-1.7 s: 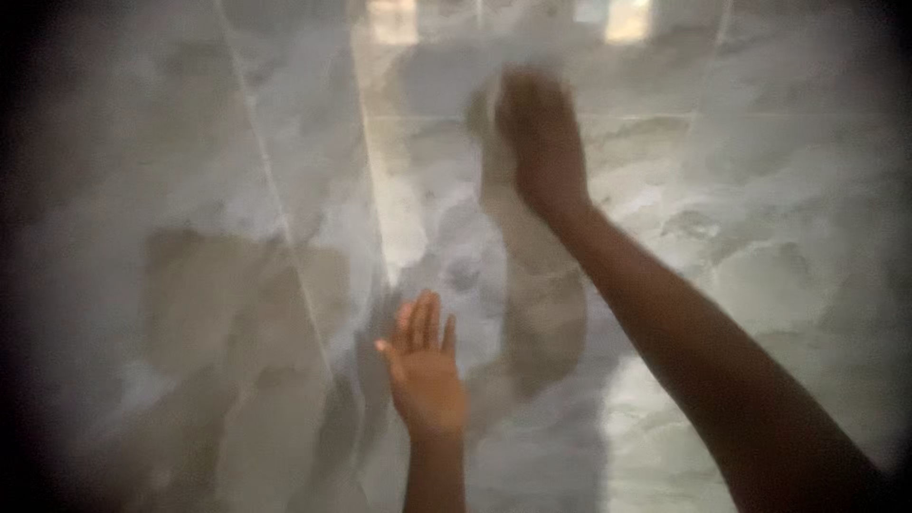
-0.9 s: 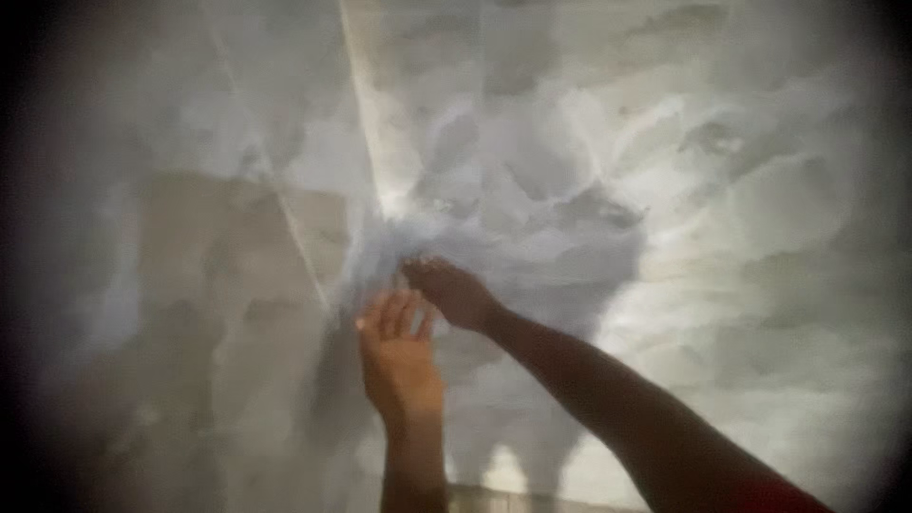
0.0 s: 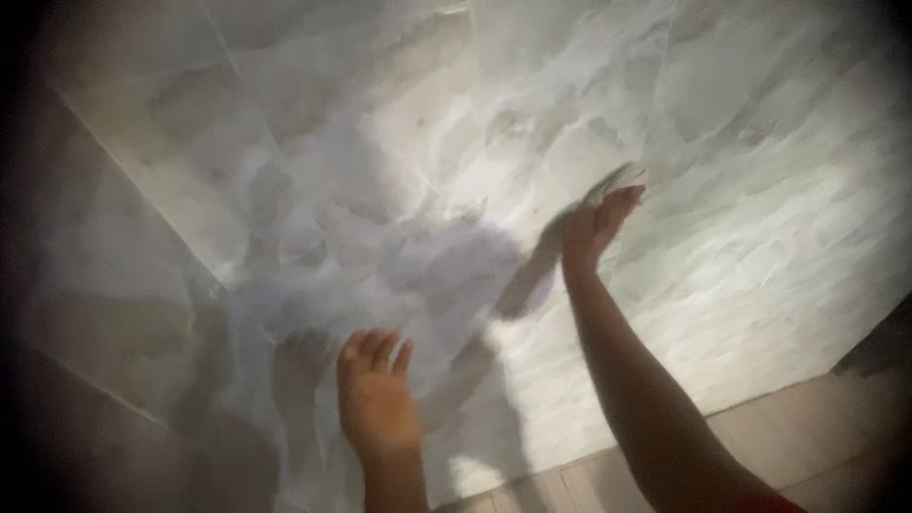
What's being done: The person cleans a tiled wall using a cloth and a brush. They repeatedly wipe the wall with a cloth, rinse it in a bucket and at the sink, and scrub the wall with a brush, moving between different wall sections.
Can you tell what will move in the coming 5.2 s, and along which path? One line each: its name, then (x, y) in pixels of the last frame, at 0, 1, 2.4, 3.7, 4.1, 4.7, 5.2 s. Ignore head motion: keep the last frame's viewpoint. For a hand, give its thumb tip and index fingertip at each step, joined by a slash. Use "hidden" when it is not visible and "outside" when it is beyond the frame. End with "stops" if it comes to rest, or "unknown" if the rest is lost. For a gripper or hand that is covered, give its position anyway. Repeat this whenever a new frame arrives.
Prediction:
grey-white cloth: (618, 182) (515, 61) (617, 254) (821, 450) outside outside hidden
left hand: (349, 358)/(362, 332) (479, 236)/(500, 216) (589, 292)/(580, 291) (846, 458)/(832, 473) outside outside outside
right hand: (591, 201)/(632, 184) (511, 97)/(530, 57) (635, 256)/(636, 235) (789, 438)/(809, 426) outside outside outside

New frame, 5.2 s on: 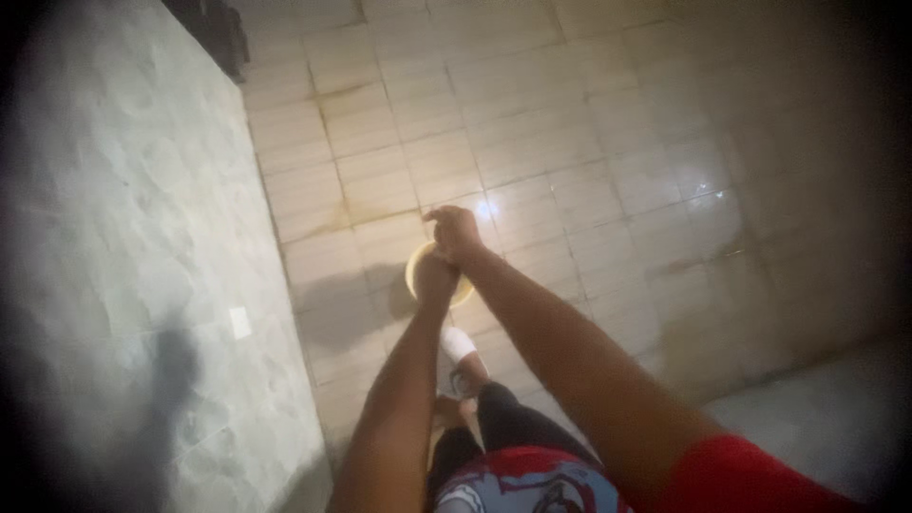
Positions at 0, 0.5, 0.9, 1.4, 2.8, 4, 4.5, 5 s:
left hand: (454, 259)/(449, 263) (449, 258)/(445, 261) (451, 261)/(448, 265) (455, 263)/(443, 265) outside/(142, 505) outside outside outside
right hand: (437, 227)/(425, 217) (447, 222)/(435, 215) (446, 225)/(434, 218) (444, 225)/(429, 218) (190, 511)/(173, 485) outside outside outside

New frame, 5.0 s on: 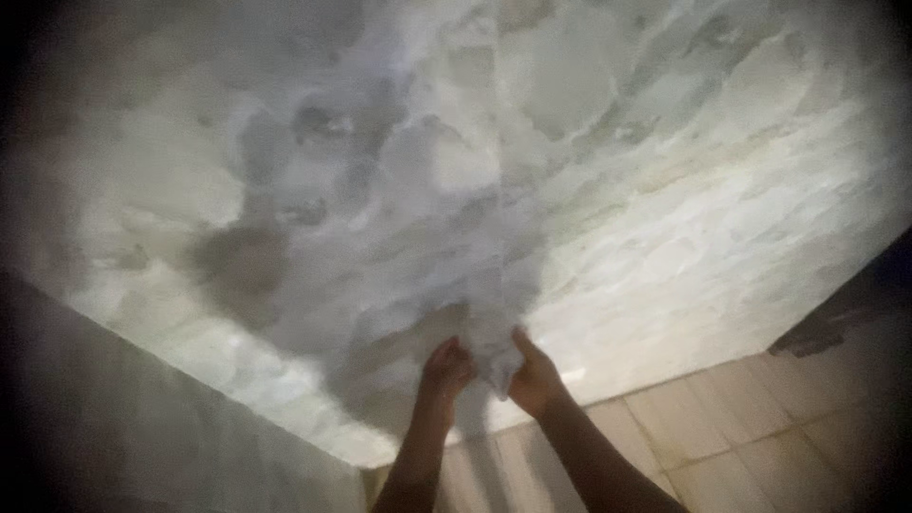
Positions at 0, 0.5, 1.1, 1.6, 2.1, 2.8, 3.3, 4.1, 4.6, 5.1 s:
grey-white cloth: (492, 356) (415, 319) (506, 234) outside outside outside outside outside outside outside
left hand: (471, 349)/(460, 340) (394, 328)/(412, 313) (314, 203)/(396, 157) outside outside outside outside outside outside outside
right hand: (519, 331)/(496, 332) (414, 324)/(418, 301) (555, 234)/(522, 201) outside outside outside outside outside outside outside

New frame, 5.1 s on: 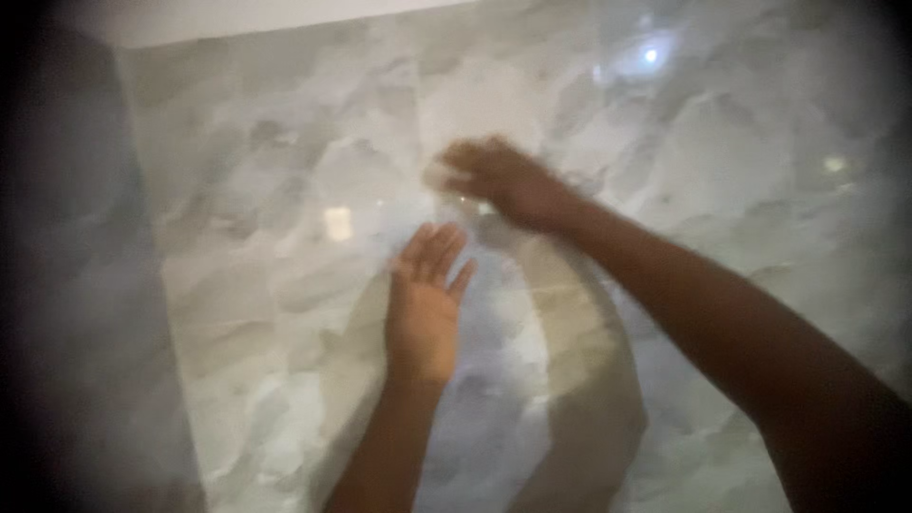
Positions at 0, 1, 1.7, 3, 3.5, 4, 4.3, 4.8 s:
grey-white cloth: (449, 175) (433, 81) (391, 106) (474, 235) (618, 180) (698, 117) (736, 233) (705, 298)
left hand: (396, 262)/(430, 225) (333, 310)/(377, 267) (313, 324)/(366, 280) (414, 306)/(443, 283) (497, 306)/(525, 291) (515, 338)/(545, 325) (512, 340)/(535, 327) (532, 357)/(557, 350)
right hand: (456, 185)/(433, 173) (452, 87)/(420, 53) (394, 106)/(385, 79) (487, 245)/(478, 215) (629, 199)/(632, 166) (711, 128)/(731, 86) (739, 261)/(766, 226) (692, 316)/(716, 289)

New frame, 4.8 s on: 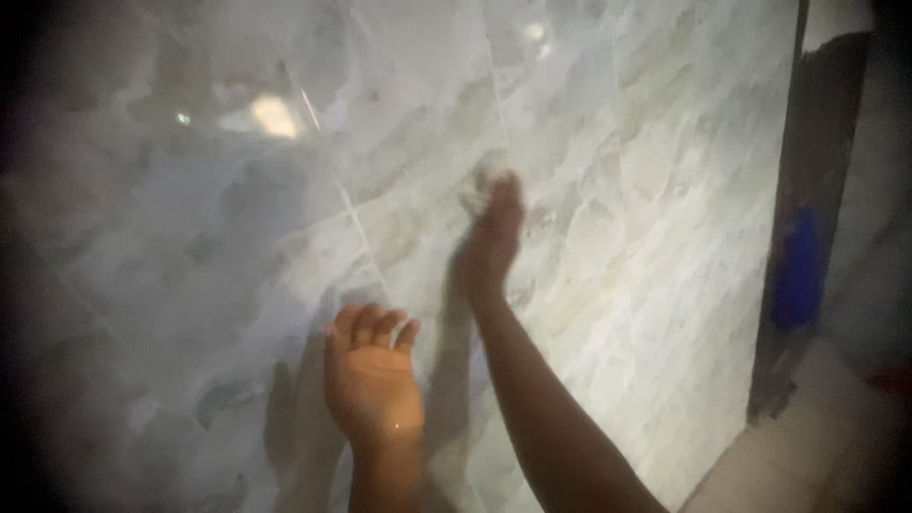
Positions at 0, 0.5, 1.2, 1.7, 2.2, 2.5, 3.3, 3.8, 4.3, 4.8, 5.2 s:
grey-white cloth: (487, 192) (533, 260) (521, 264) (509, 222) (412, 234) (242, 228) (146, 324) (125, 460) (258, 278) (267, 432) (397, 257)
left hand: (329, 331)/(357, 307) (324, 353)/(356, 329) (270, 376)/(311, 337) (260, 404)/(294, 356) (163, 460)/(188, 396) outside/(98, 473) outside outside outside outside/(103, 470) outside/(119, 474)
right hand: (482, 214)/(494, 182) (526, 276)/(547, 252) (514, 280)/(533, 257) (501, 225)/(526, 206) (411, 257)/(419, 214) (249, 255)/(251, 216) (188, 318)/(117, 296) (160, 471)/(111, 455) (290, 279)/(274, 255) (261, 440)/(242, 422) (393, 268)/(394, 252)

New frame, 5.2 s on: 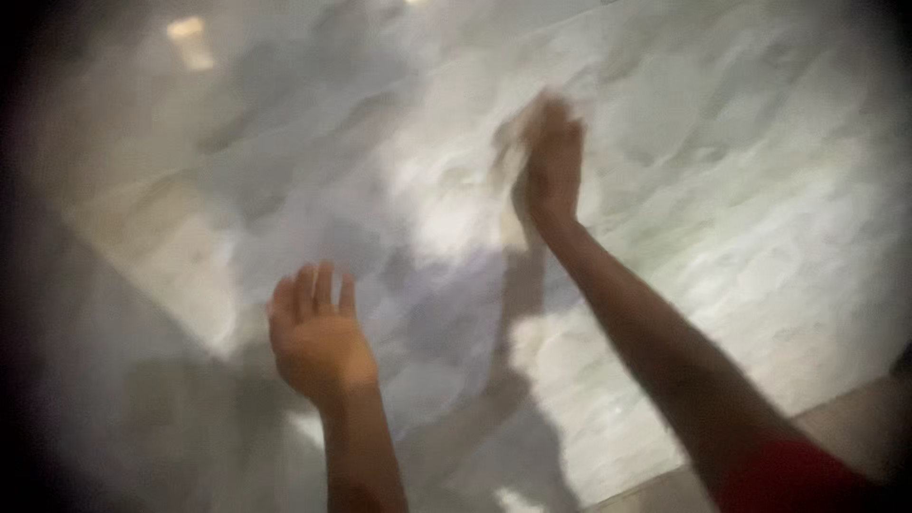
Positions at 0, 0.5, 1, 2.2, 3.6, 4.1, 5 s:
grey-white cloth: (522, 135) (555, 197) (625, 225) (414, 273) (758, 426) outside outside
left hand: (280, 308)/(289, 274) (431, 256)/(439, 232) (484, 252)/(485, 231) (321, 432)/(335, 395) (571, 408)/(583, 397) (751, 431)/(762, 418) outside
right hand: (518, 144)/(518, 131) (565, 208)/(553, 183) (616, 234)/(642, 209) (410, 291)/(409, 260) (762, 414)/(744, 402) outside outside

